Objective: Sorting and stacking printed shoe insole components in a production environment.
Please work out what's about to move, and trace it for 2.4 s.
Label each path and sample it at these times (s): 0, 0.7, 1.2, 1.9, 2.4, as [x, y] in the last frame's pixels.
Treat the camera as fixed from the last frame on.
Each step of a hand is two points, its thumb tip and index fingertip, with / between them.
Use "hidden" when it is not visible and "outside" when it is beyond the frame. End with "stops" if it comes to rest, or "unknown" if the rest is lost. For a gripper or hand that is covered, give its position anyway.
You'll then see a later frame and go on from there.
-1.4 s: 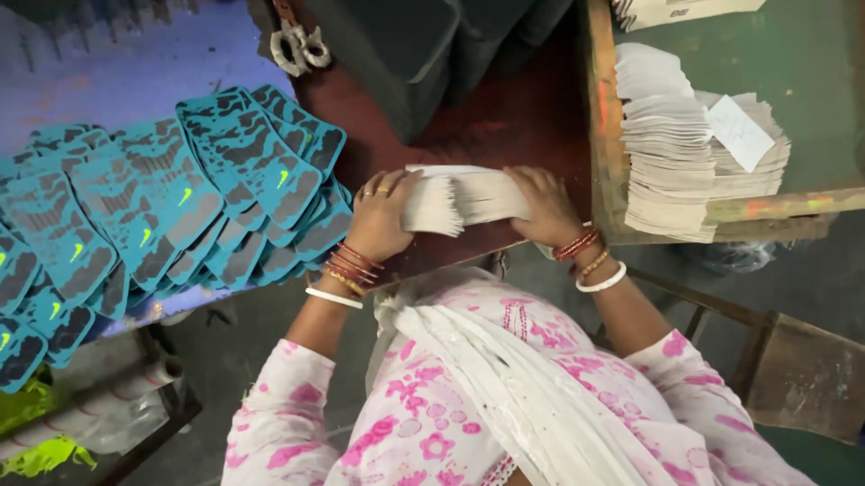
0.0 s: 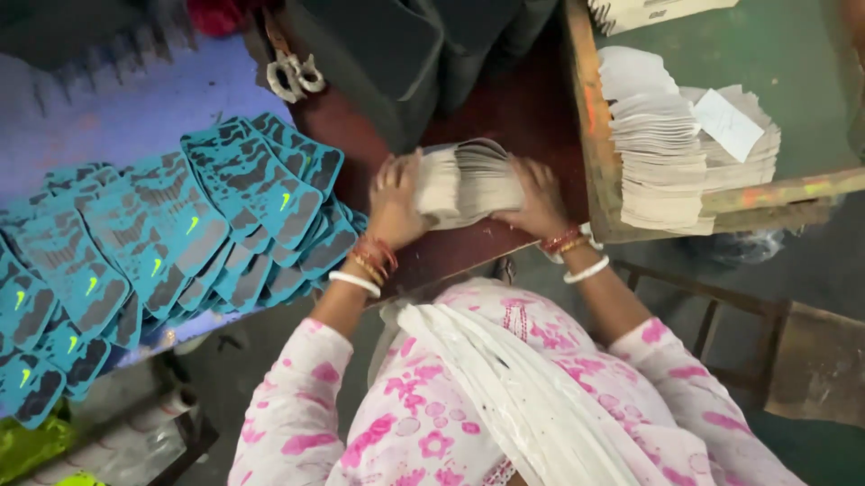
stack of white insole pieces: [465, 185] [476, 198] [474, 196] [613, 187] outside
left hand: [437, 214]/[417, 142] [435, 221]/[433, 176] [437, 209]/[434, 169] [558, 231]/[563, 134] [613, 25]/outside
right hand: [494, 211]/[511, 149] [473, 236]/[461, 170] [471, 218]/[462, 170] [615, 220]/[605, 141] [662, 39]/outside

